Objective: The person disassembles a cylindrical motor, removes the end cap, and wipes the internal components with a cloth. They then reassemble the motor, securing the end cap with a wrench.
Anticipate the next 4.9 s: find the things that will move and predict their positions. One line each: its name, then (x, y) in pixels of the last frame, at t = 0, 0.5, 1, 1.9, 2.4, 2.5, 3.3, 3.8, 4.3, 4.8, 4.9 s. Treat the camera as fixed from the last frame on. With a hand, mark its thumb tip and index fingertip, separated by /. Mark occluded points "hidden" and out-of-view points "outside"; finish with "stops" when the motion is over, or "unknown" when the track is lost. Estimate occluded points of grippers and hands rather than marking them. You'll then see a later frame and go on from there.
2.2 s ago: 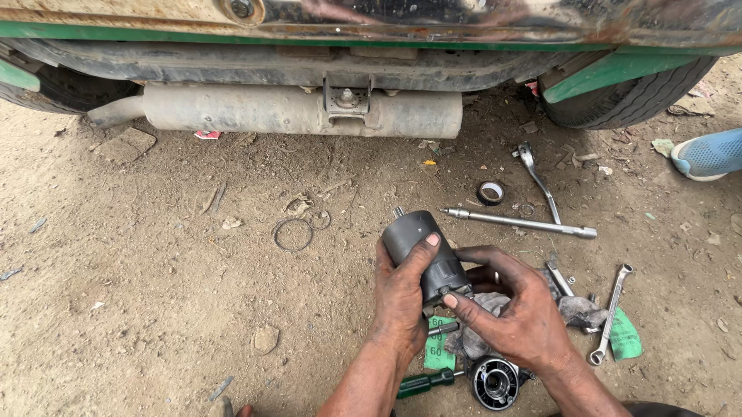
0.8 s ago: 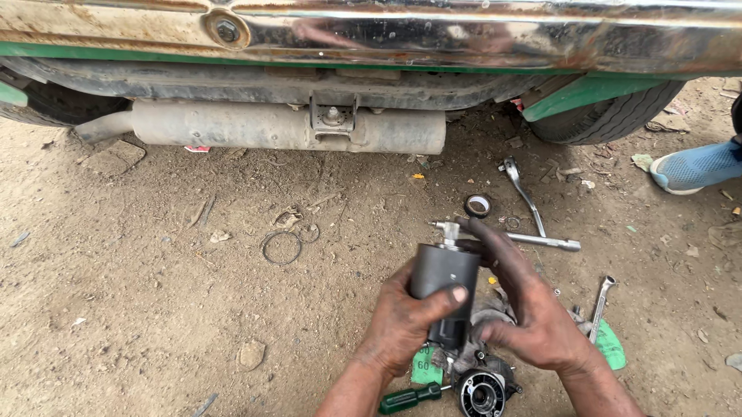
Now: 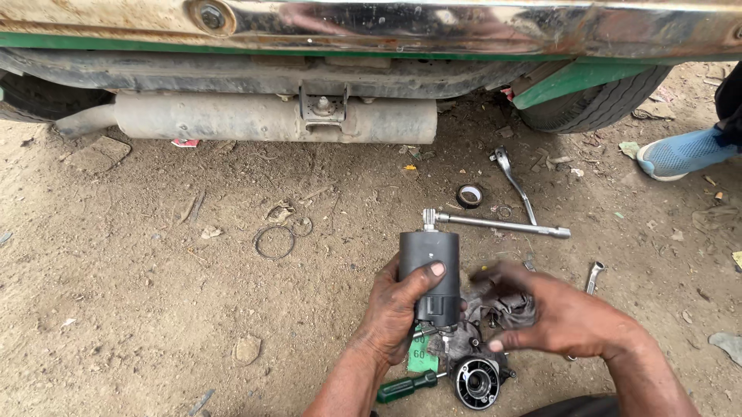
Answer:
black cylindrical motor body: (429, 276) (421, 275) (427, 295) (453, 303) (453, 299) (452, 300) (432, 312) (419, 295) (419, 295) (397, 286) (401, 291)
round metal motor end cap: (478, 382) (473, 388) (522, 268) (474, 248) (463, 253) (462, 253) (476, 263) (465, 236) stops
left hand: (439, 269)/(433, 253) (424, 267)/(430, 255) (434, 287)/(436, 268) (481, 329)/(445, 275) (483, 325)/(442, 283) (482, 325)/(438, 282) (427, 312)/(452, 276) (418, 299)/(435, 266) (422, 301)/(429, 260) (393, 288)/(419, 249) (395, 297)/(423, 254)
right hand: (480, 358)/(463, 279) (491, 387)/(477, 347) (527, 264)/(503, 261) (498, 249)/(471, 243) (487, 253)/(458, 249) (488, 252)/(458, 248) (494, 234)/(492, 233) (454, 299)/(449, 274) (482, 270)/(480, 267) (504, 304)/(512, 303) (512, 299)/(517, 292)

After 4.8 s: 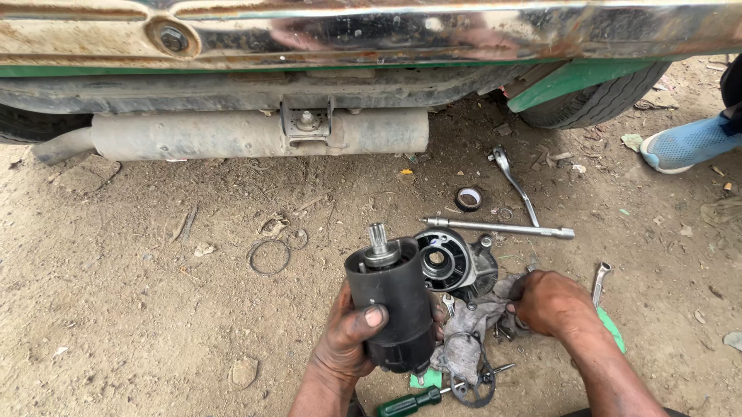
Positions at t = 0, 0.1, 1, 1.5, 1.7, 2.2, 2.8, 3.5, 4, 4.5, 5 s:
black cylindrical motor body: (392, 303) (396, 309) (404, 302) (413, 308) (401, 300) (409, 295) (414, 297) (417, 296) (427, 320) (373, 340) (416, 363)
round metal motor end cap: (448, 261) (448, 261) (448, 261) (448, 261) (448, 261) (448, 261) (448, 261) (448, 261) (478, 321) (473, 291) (415, 297)
left hand: (385, 308)/(416, 260) (387, 318)/(419, 267) (396, 299)/(423, 264) (409, 308)/(425, 268) (395, 292)/(410, 261) (413, 287)/(408, 261) (426, 293)/(410, 257) (433, 294)/(417, 255) (429, 331)/(430, 280) (392, 356)/(389, 294) (441, 384)/(421, 331)
right hand: (512, 310)/(520, 309) (519, 305)/(525, 297) (465, 312)/(434, 258) (467, 302)/(466, 271) (509, 279)/(516, 268) (471, 301)/(433, 259) (464, 307)/(440, 266) (460, 314)/(445, 258) (538, 231)/(482, 257) (500, 264)/(457, 261) (464, 278)/(433, 269)

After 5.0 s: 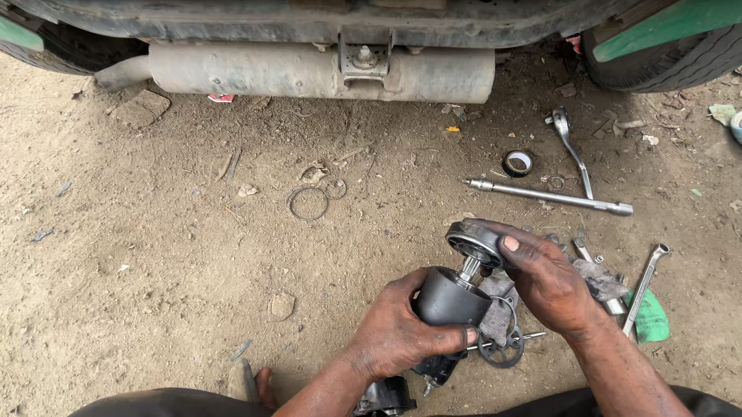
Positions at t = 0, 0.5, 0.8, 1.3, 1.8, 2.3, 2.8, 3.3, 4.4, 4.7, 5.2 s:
black cylindrical motor body: (448, 317) (447, 313) (448, 314) (447, 314) (444, 317) (443, 317) (440, 314) (440, 312) (448, 291) stops
round metal motor end cap: (477, 243) (464, 258) (460, 260) (464, 261) (460, 261) (455, 260) (453, 258) (451, 257) (497, 242) (494, 243) (465, 243)
left hand: (474, 339)/(455, 289) (474, 320)/(449, 285) (474, 317)/(449, 289) (472, 319)/(448, 293) (469, 317)/(450, 295) (465, 316)/(450, 295) (465, 314)/(448, 291) (459, 311)/(444, 291) (466, 285)/(432, 223) (470, 282)/(443, 220) (477, 282)/(442, 219)
right hand: (506, 241)/(473, 230) (478, 252)/(456, 243) (473, 257)/(453, 248) (471, 260)/(452, 250) (471, 259)/(448, 251) (472, 260)/(444, 253) (473, 260)/(446, 252) (470, 260)/(443, 248) (510, 249)/(474, 184) (508, 244)/(465, 190) (484, 238)/(453, 225)

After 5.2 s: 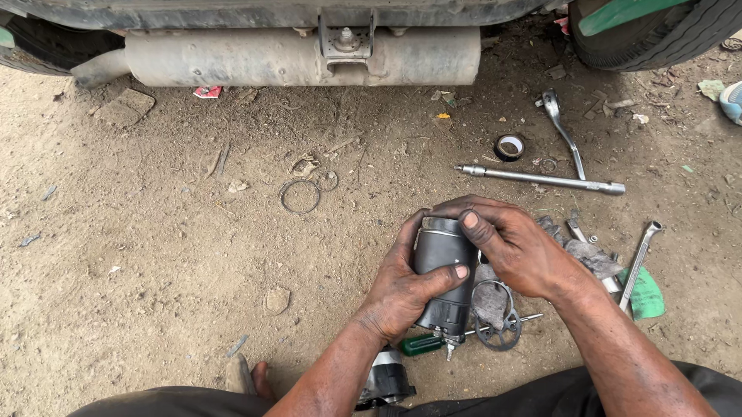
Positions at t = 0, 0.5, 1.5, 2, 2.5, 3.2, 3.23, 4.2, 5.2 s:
black cylindrical motor body: (443, 280) (400, 249) (371, 218) (370, 218) (367, 216) (352, 215) (353, 215) (337, 216) (342, 216)
round metal motor end cap: (444, 226) (406, 191) (346, 172) (344, 172) (339, 169) (327, 162) (327, 162) (311, 167) (317, 171)
short steel socket tool: hidden (447, 293) hidden hidden hidden hidden hidden (443, 293) (403, 258)
left hand: (466, 270)/(431, 209) (405, 243)/(381, 186) (382, 205)/(324, 174) (377, 204)/(321, 173) (370, 203)/(321, 176) (327, 198)/(351, 189) (326, 199)/(352, 189) (305, 199)/(335, 186) (326, 201)/(309, 193)
right hand: (470, 226)/(442, 215) (452, 314)/(450, 308) (410, 258)/(392, 276) (406, 262)/(390, 271) (412, 267)/(396, 277) (395, 256)/(405, 245) (397, 256)/(404, 248) (458, 294)/(438, 275) (412, 254)/(398, 255)

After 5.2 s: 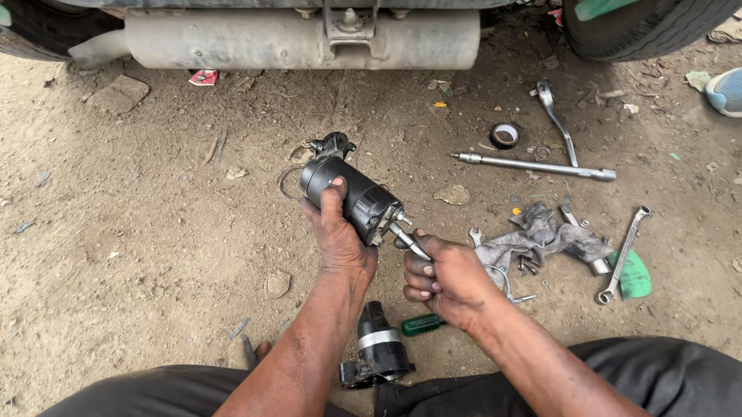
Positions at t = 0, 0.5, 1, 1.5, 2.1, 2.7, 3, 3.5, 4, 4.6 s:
black cylindrical motor body: (351, 199) (365, 202) (372, 203) (362, 197) (375, 200) (379, 201) (372, 200) (372, 199) (376, 201) (380, 201)
round metal motor end cap: (327, 154) (345, 154) (353, 155) (332, 159) (344, 162) (349, 161) (342, 162) (342, 160) (346, 160) (350, 161)
short steel socket tool: (409, 242) (423, 239) (426, 242) (425, 237) (422, 241) (429, 245) (420, 236) (420, 232) (420, 234) (427, 243)
left hand: (337, 183)/(317, 177) (354, 188)/(334, 181) (364, 188)/(340, 179) (362, 183)/(307, 186) (377, 184)/(322, 178) (380, 186)/(322, 177) (374, 189)/(314, 185) (376, 188)/(317, 183) (379, 188)/(321, 180) (385, 188)/(325, 177)
right hand: (419, 237)/(404, 239) (422, 236)/(403, 239) (426, 241)/(410, 253) (418, 251)/(423, 234) (435, 236)/(413, 253) (440, 240)/(426, 253) (435, 243)/(416, 258) (433, 241)/(414, 258) (437, 247)/(425, 263) (438, 244)/(421, 257)

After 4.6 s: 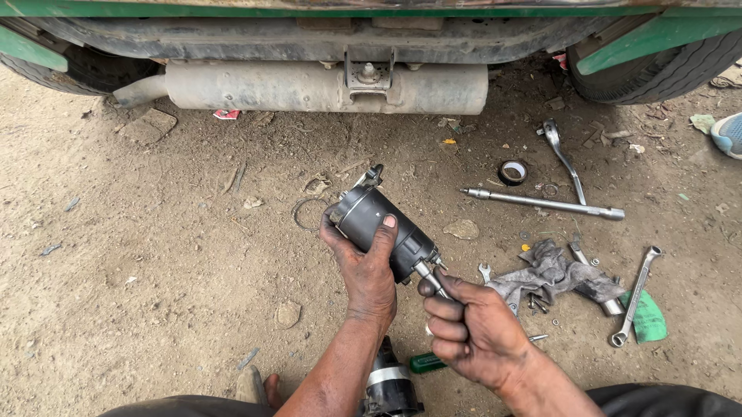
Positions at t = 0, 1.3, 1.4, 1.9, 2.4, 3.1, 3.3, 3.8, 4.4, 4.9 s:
black cylindrical motor body: (384, 233) (380, 231) (383, 231) (387, 226) (430, 262) (425, 265) (438, 277) (450, 281) (444, 284) (420, 258)
round metal motor end cap: (355, 193) (350, 190) (354, 190) (363, 183) (436, 209) (426, 212) (446, 225) (464, 236) (456, 241) (408, 210)
short steel socket tool: (431, 280) (433, 278) (432, 276) (431, 290) (497, 273) (489, 326) (489, 326) (489, 326) (489, 326) hidden
silver double-ended ring wrench: (636, 297) (636, 297) (636, 297) (636, 297) (636, 297) (642, 292) (636, 221) (509, 242) (498, 245) (462, 271)
curled green sandpaper piece: (648, 317) (648, 317) (648, 317) (648, 317) (648, 317) (634, 311) (641, 318) stops
left hand: (389, 221)/(330, 209) (385, 219)/(324, 204) (388, 217)/(326, 202) (408, 222)/(332, 187) (452, 262)/(404, 198) (442, 247)/(401, 209) (462, 264)/(418, 213) (474, 287)/(438, 219) (470, 296)/(434, 231) (422, 239)/(392, 217)
right hand: (442, 276)/(426, 289) (435, 292)/(432, 279) (432, 292)/(425, 284) (417, 295)/(408, 300) (485, 276)/(496, 267) (625, 276)/(633, 293) (641, 230)/(626, 209) (547, 231)/(518, 207) (534, 235)/(519, 226) (432, 313)/(472, 226)

